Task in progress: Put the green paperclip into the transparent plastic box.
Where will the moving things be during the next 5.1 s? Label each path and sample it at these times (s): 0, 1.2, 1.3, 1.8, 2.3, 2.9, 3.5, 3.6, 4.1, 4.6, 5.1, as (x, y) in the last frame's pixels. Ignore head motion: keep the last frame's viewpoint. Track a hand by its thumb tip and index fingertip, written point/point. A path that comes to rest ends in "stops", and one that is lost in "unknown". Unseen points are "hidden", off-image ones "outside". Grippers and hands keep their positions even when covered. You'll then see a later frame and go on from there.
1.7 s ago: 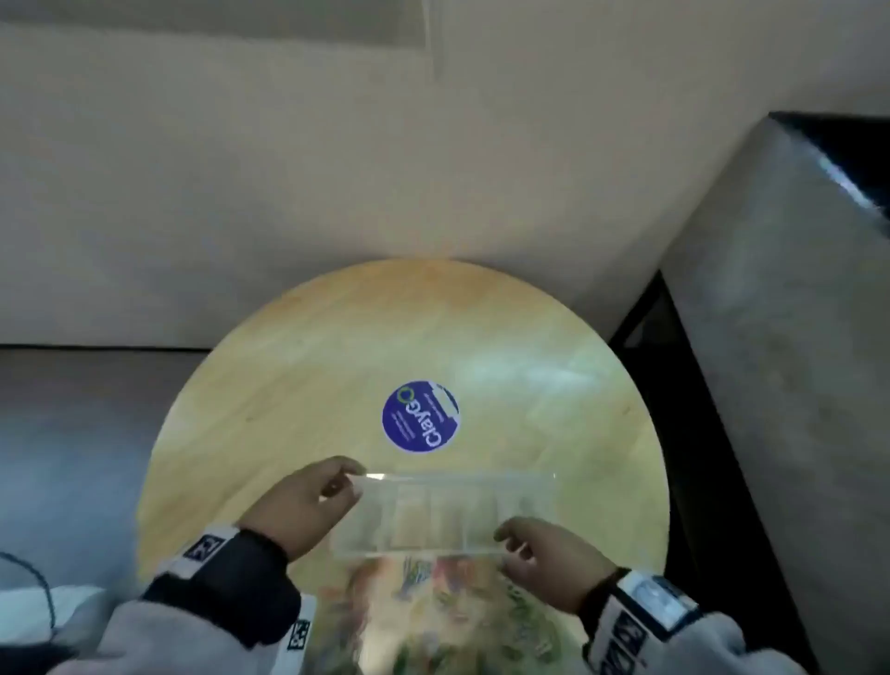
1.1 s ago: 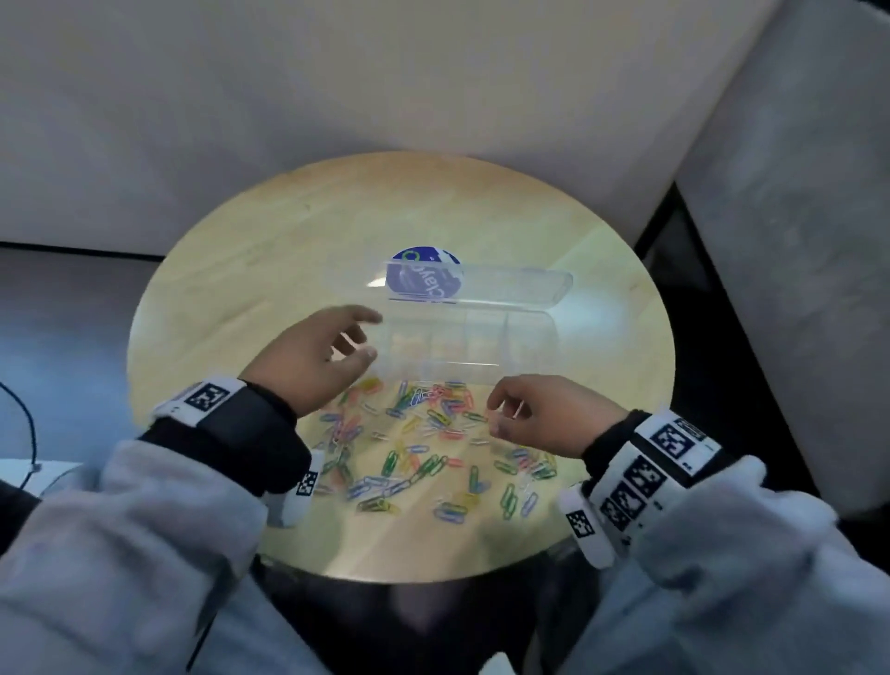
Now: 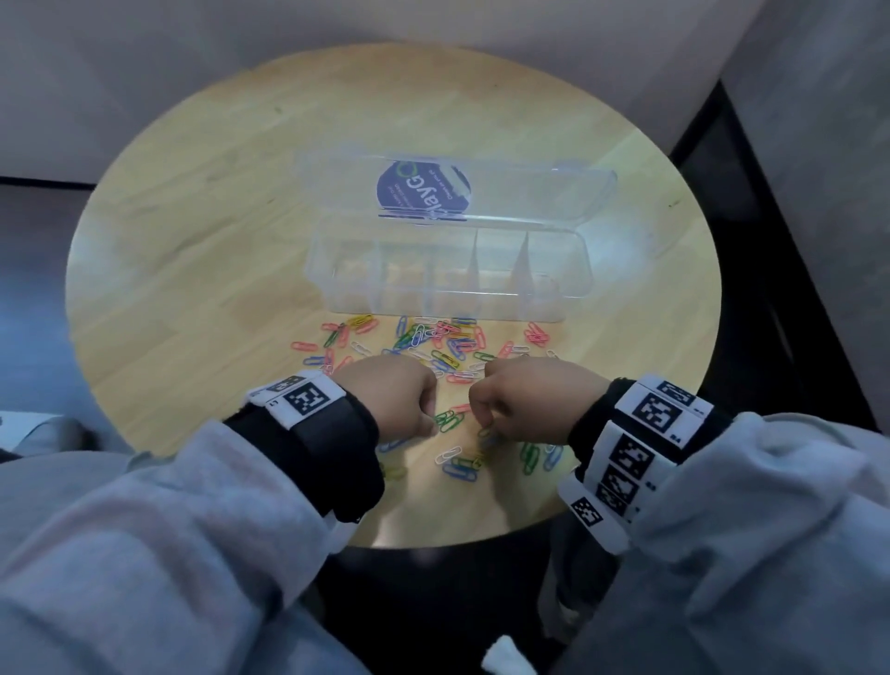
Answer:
bunch of green paperclips: (446, 420) hidden hidden hidden (437, 389) hidden hidden hidden hidden hidden hidden
left hand: (439, 420)/(430, 415) (459, 383)/(443, 404) (456, 415)/(441, 420) (456, 425)/(447, 419) (460, 372)/(466, 361) (466, 461)/(474, 455) (479, 465)/(476, 447) (481, 463)/(475, 444) (475, 447)/(475, 435) (468, 440)/(476, 430) (459, 444)/(463, 440)
right hand: (486, 431)/(480, 424) (584, 428)/(583, 421) (579, 432)/(577, 429) (581, 416)/(572, 423) (585, 422)/(577, 422) (582, 423)/(571, 422) (579, 410)/(563, 410) (575, 412)/(558, 402) (583, 406)/(568, 414) (567, 396)/(544, 397) (548, 425)/(561, 418)

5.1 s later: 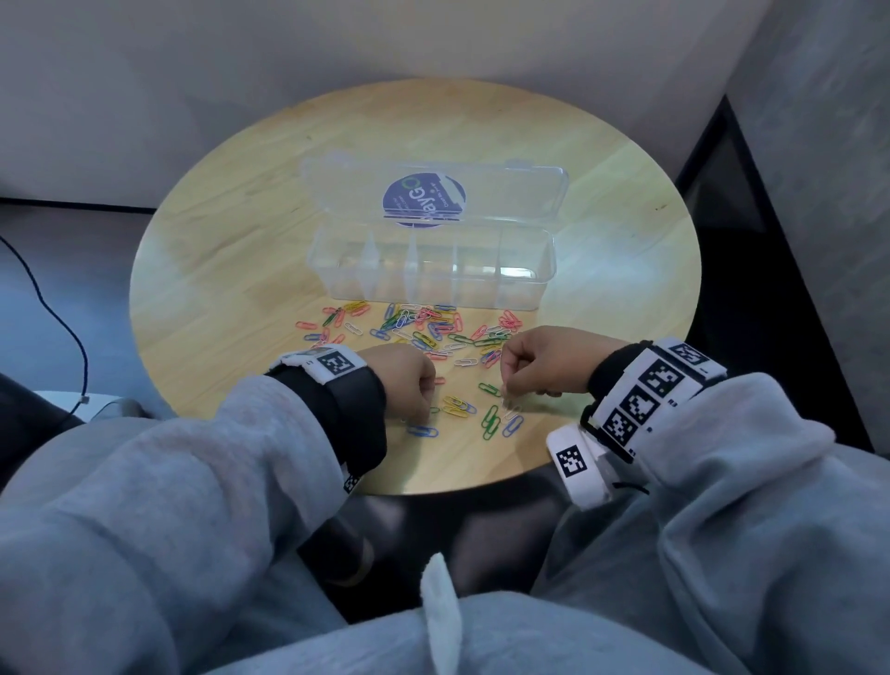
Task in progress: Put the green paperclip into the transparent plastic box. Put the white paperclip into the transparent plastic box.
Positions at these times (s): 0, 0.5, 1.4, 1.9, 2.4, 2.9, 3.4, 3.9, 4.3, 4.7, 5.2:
bunch of green paperclips: hidden (405, 353) hidden hidden (484, 360) (505, 256) (504, 255) (513, 271) stops
bunch of green paperclips: hidden hidden (557, 337) (564, 325) (564, 315) (560, 262) (526, 274) stops
left hand: (425, 408)/(428, 404) (428, 345)/(434, 332) (502, 429)/(480, 412) (490, 424)/(476, 418) (485, 375)/(474, 357) (519, 265)/(527, 241) (535, 233)/(545, 225) (521, 240)/(528, 242) (505, 343)/(513, 334) (501, 345)/(495, 347) (480, 339)/(485, 325)
right hand: (502, 392)/(511, 384) (503, 381)/(498, 387) (547, 332)/(524, 334) (542, 320)/(535, 325) (545, 304)/(533, 308) (566, 226)/(552, 229) (570, 236)/(551, 243) (549, 318)/(552, 327) (546, 338)/(543, 344) (535, 342)/(531, 347) (519, 339)/(509, 331)

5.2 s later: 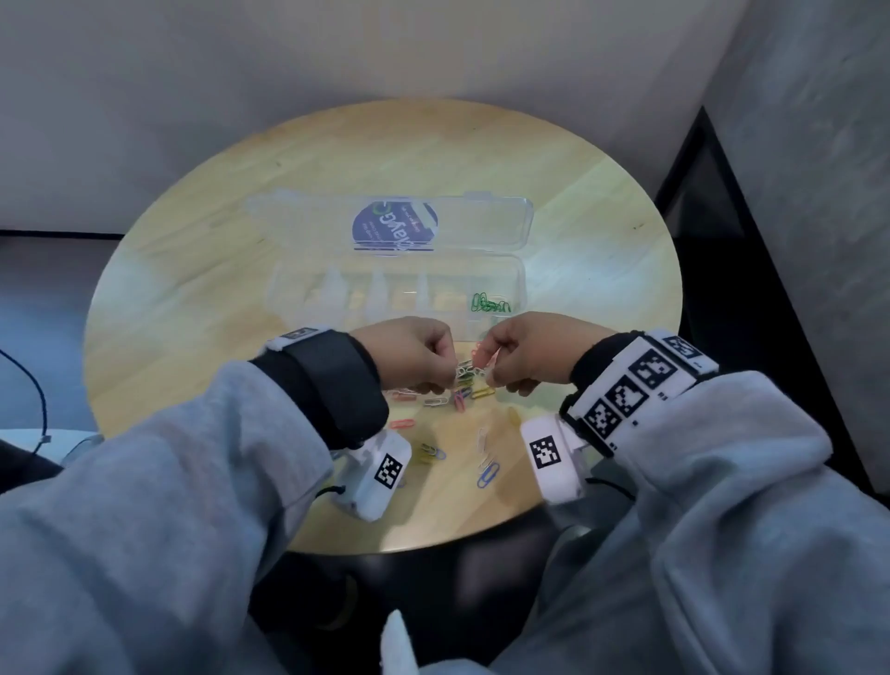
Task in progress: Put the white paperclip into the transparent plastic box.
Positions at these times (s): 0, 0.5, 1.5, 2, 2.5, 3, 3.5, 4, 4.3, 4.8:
bunch of white paperclips: hidden hidden hidden (409, 365) hidden hidden hidden (388, 351) hidden hidden
left hand: (446, 380)/(448, 368) (433, 386)/(440, 387) (435, 400)/(430, 401) (404, 374)/(409, 368) (409, 372)/(408, 373) (416, 382)/(420, 384) (403, 367)/(398, 374) (382, 363)/(390, 351) (396, 382)/(409, 373) (404, 399)/(400, 386)
right hand: (488, 378)/(478, 370) (504, 406)/(489, 408) (488, 440)/(477, 446) (489, 421)/(480, 428) (484, 435)/(482, 446) (493, 379)/(486, 372) (476, 349)/(492, 352) (473, 369)/(472, 360) (490, 365)/(464, 361) (482, 366)/(479, 372)

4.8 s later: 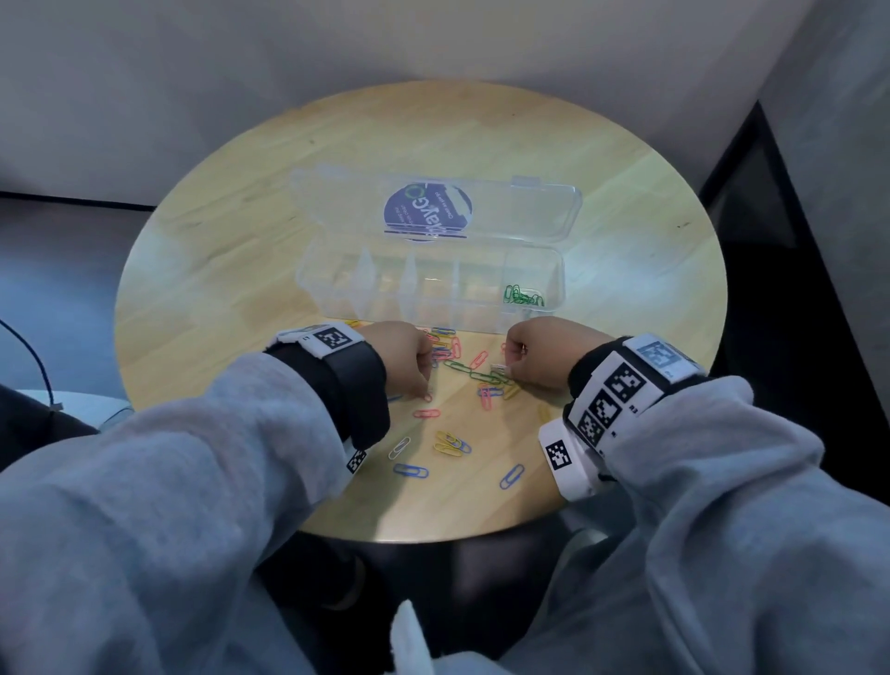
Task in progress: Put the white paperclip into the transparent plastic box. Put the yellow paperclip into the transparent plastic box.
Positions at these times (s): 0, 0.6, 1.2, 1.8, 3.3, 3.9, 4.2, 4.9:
bunch of white paperclips: hidden hidden (418, 294) (457, 268) (475, 293) stops
bunch of white paperclips: hidden (523, 365) (516, 288) (487, 278) (485, 292) stops
bunch of yellow paperclips: (448, 444) (448, 444) (448, 444) (448, 444) (453, 445) (445, 431) (437, 414) (419, 370)
left hand: (432, 388)/(428, 375) (433, 384)/(427, 379) (439, 277)/(442, 269) (478, 218)/(485, 237) (450, 446)/(460, 426) (447, 428)/(446, 415) (448, 416)/(446, 407) (435, 351)/(424, 335)
right hand: (514, 360)/(510, 366) (510, 358)/(518, 351) (520, 275)/(496, 265) (498, 248)/(484, 246) (523, 386)/(506, 375) (530, 413)/(504, 395) (527, 429)/(511, 398) (509, 420)/(521, 384)

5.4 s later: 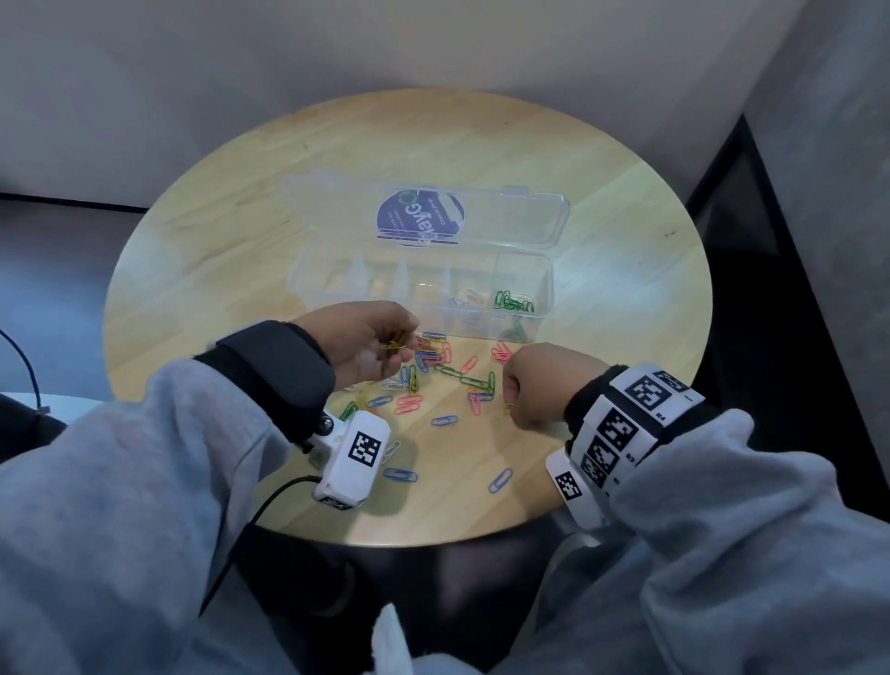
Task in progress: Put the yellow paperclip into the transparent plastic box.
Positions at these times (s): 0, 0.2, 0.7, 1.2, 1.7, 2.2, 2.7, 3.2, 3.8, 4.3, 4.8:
bunch of yellow paperclips: (396, 342) (394, 343) (390, 347) (393, 352) (396, 357) (399, 361) (357, 343) hidden hidden hidden (311, 373)
bunch of yellow paperclips: (510, 409) (508, 395) (501, 356) hidden hidden hidden hidden hidden hidden hidden hidden
left hand: (411, 324)/(409, 329) (418, 326)/(413, 329) (399, 344)/(417, 326) (407, 375)/(407, 368) (415, 387)/(415, 378) (419, 358)/(412, 357) (373, 328)/(379, 323) (345, 414)/(348, 390) (362, 408)/(365, 403) (365, 414)/(361, 409) (346, 363)/(320, 348)
right hand: (528, 402)/(520, 409) (518, 400)/(510, 405) (519, 368)/(508, 364) (483, 389)/(472, 388) (486, 389)/(480, 377) (494, 383)/(496, 383) (476, 365)/(455, 369) (428, 388)/(438, 385) (393, 383)/(377, 373) (408, 393)/(390, 382) (408, 372)/(415, 368)

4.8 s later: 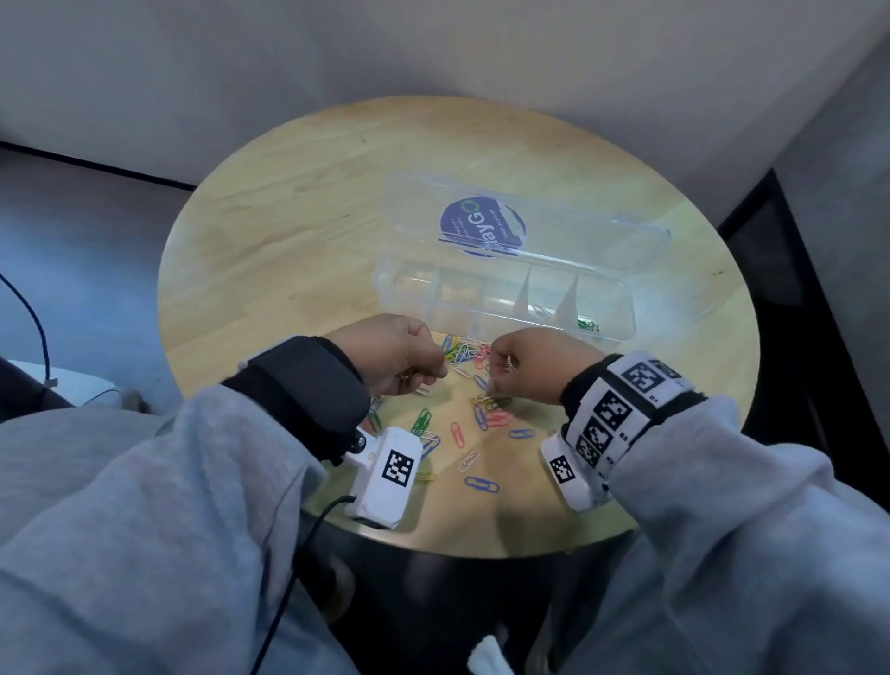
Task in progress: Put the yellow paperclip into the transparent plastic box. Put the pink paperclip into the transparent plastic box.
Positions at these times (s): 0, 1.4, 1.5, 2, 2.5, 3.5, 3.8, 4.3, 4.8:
bunch of yellow paperclips: (410, 376) (338, 365) (343, 367) (366, 347) (393, 283) (499, 302) stops
bunch of yellow paperclips: hidden (489, 413) (491, 404) (502, 357) (513, 310) stops
left hand: (436, 368)/(423, 351) (374, 329)/(371, 363) (373, 333)/(375, 363) (376, 320)/(395, 329) (379, 248)/(412, 254) (477, 236)/(505, 231) (486, 331)/(495, 335) (504, 353)/(512, 356) (501, 377)/(503, 378)
right hand: (489, 382)/(497, 379) (458, 406)/(452, 421) (438, 439)/(438, 442) (441, 464)/(432, 465) (491, 305)/(473, 292) (546, 286)/(523, 270) (566, 366)/(559, 368) (591, 380)/(571, 364) (581, 389)/(574, 388)

